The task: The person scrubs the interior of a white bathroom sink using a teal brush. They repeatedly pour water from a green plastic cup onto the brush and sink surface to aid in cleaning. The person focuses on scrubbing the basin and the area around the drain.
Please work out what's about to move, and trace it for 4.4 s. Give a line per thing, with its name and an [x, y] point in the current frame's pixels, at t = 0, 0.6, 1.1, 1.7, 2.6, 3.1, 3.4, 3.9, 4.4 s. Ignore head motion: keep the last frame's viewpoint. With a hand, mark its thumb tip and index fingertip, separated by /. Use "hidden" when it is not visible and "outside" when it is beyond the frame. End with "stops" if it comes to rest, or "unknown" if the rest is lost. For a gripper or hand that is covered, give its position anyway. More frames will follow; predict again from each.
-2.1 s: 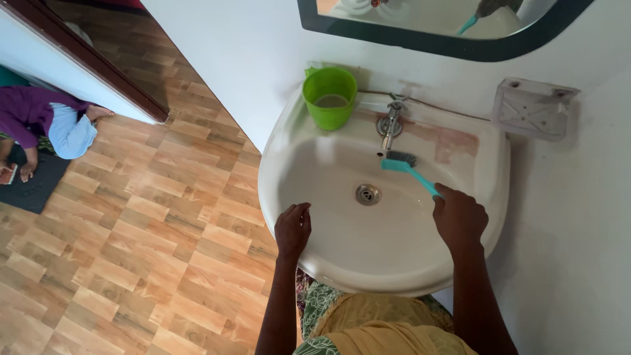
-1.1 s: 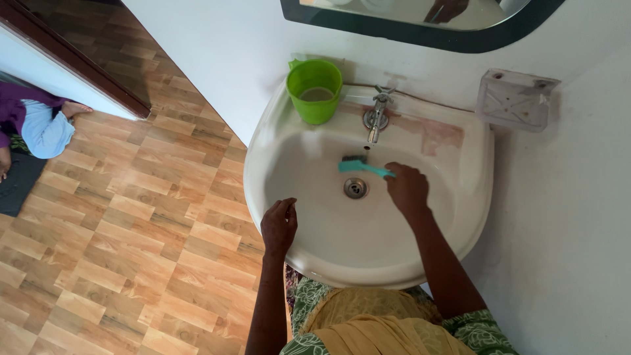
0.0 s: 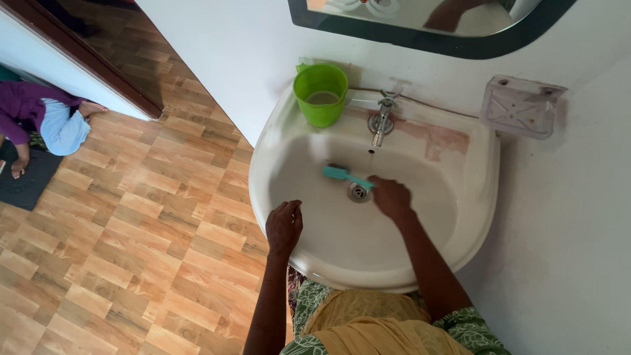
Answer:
teal scrub brush: [349, 177] [362, 190] [359, 203] [358, 202] [365, 207] [344, 224] [373, 206] [366, 223] [343, 230]
right hand: [373, 191]/[369, 182] [376, 215]/[372, 199] [373, 219]/[372, 209] [378, 219]/[378, 209] [377, 227]/[376, 219] [364, 241]/[358, 228] [384, 233]/[384, 212] [390, 239]/[388, 223] [368, 244]/[364, 231]

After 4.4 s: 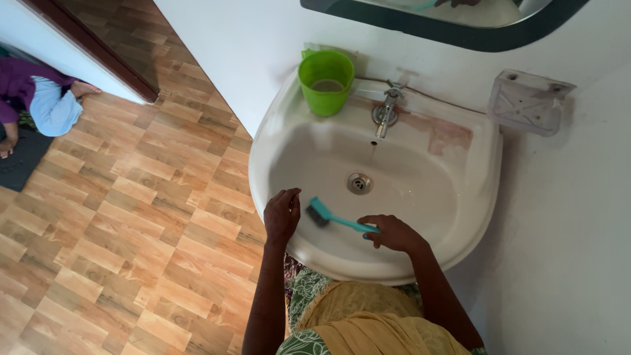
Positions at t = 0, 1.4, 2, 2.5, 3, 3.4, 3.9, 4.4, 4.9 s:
teal scrub brush: [341, 221] [337, 215] [336, 218] [333, 221] [343, 218] [372, 204] [378, 198] [373, 214] [366, 196]
green plastic cup: [326, 82] [326, 82] [326, 82] [326, 82] [326, 82] [326, 82] [326, 82] [326, 82] [340, 114]
left hand: [297, 195]/[299, 190] [296, 196]/[298, 193] [297, 198]/[299, 193] [297, 197]/[299, 192] [296, 196]/[298, 191] [296, 196]/[299, 191] [297, 196]/[299, 193] [315, 90]/[291, 84] [321, 131]/[308, 109]
right hand: [366, 235]/[362, 222] [354, 235]/[353, 220] [367, 230]/[360, 218] [364, 238]/[358, 223] [370, 237]/[364, 221] [378, 233]/[381, 217] [396, 217]/[399, 218] [394, 233]/[395, 224] [393, 208]/[385, 204]

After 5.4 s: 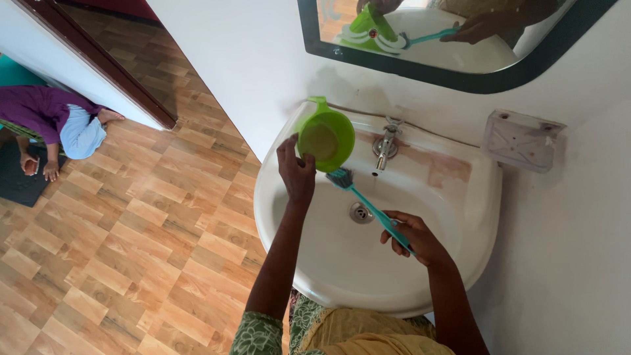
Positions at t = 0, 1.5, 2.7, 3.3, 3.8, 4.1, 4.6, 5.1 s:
teal scrub brush: [370, 205] [365, 201] [369, 198] [347, 225] [362, 224] [339, 233] [345, 230] [350, 229]
green plastic cup: [326, 139] [332, 133] [319, 119] [313, 119] [314, 116] stops
left hand: [308, 155]/[296, 134] [316, 145]/[306, 127] [307, 137]/[293, 123] [301, 124]/[287, 123] [300, 121]/[288, 124] [297, 122]/[287, 124] [287, 149]/[276, 143] [252, 189]/[252, 183]
right hand: [394, 223]/[381, 214] [387, 214]/[375, 207] [391, 215]/[379, 206] [368, 239]/[363, 229] [381, 238]/[378, 229] [360, 249]/[354, 239] [364, 248]/[359, 237] [366, 246]/[363, 235]

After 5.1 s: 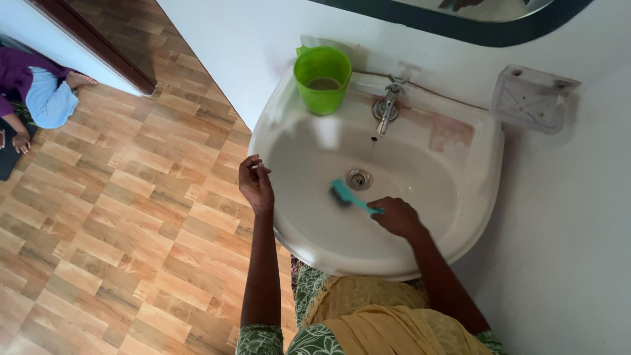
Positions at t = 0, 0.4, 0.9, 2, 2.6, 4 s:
teal scrub brush: [357, 201] [364, 208] [340, 231] [326, 178] [358, 177] [317, 176]
left hand: [256, 163]/[255, 156] [258, 163]/[257, 156] [255, 163]/[257, 158] [268, 110]/[267, 114] [275, 108]/[273, 114] [278, 105]/[276, 113]
right hand: [374, 218]/[371, 207] [384, 224]/[393, 213] [366, 242]/[364, 236] [325, 202]/[333, 198] [342, 200]/[344, 195] [312, 203]/[316, 193]

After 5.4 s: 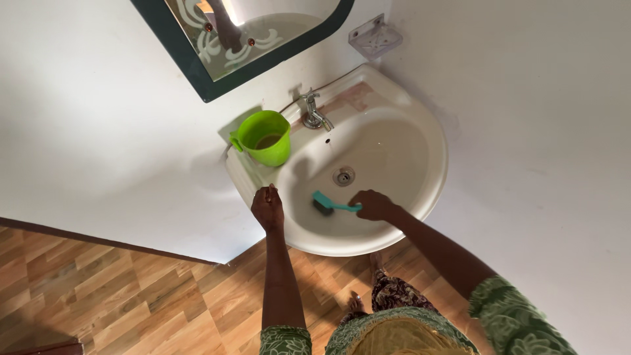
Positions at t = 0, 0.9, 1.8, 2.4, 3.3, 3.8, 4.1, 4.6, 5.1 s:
teal scrub brush: [336, 206] [346, 216] [342, 206] [366, 179] [367, 185] [347, 181] [361, 196] [359, 172] [374, 160]
right hand: [359, 214]/[351, 206] [363, 229]/[358, 220] [360, 214]/[358, 207] [380, 192]/[382, 189] [386, 196]/[384, 189] [358, 194]/[358, 187] [380, 206]/[376, 197] [375, 191]/[373, 181] [379, 192]/[383, 181]

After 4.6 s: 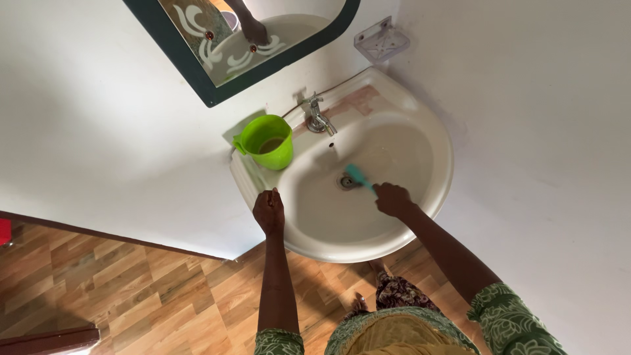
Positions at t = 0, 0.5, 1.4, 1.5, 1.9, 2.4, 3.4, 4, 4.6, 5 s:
teal scrub brush: [363, 180] [379, 170] [356, 197] [370, 183] [363, 201] [382, 201] [386, 188] [380, 204] [372, 208] [386, 196]
right hand: [378, 201]/[377, 191] [382, 203]/[387, 191] [383, 206]/[385, 192] [381, 205]/[386, 197] [385, 199]/[388, 196] [407, 205]/[408, 196] [398, 203]/[399, 196] [400, 216]/[400, 208] [397, 218]/[395, 211] [413, 200]/[409, 197]

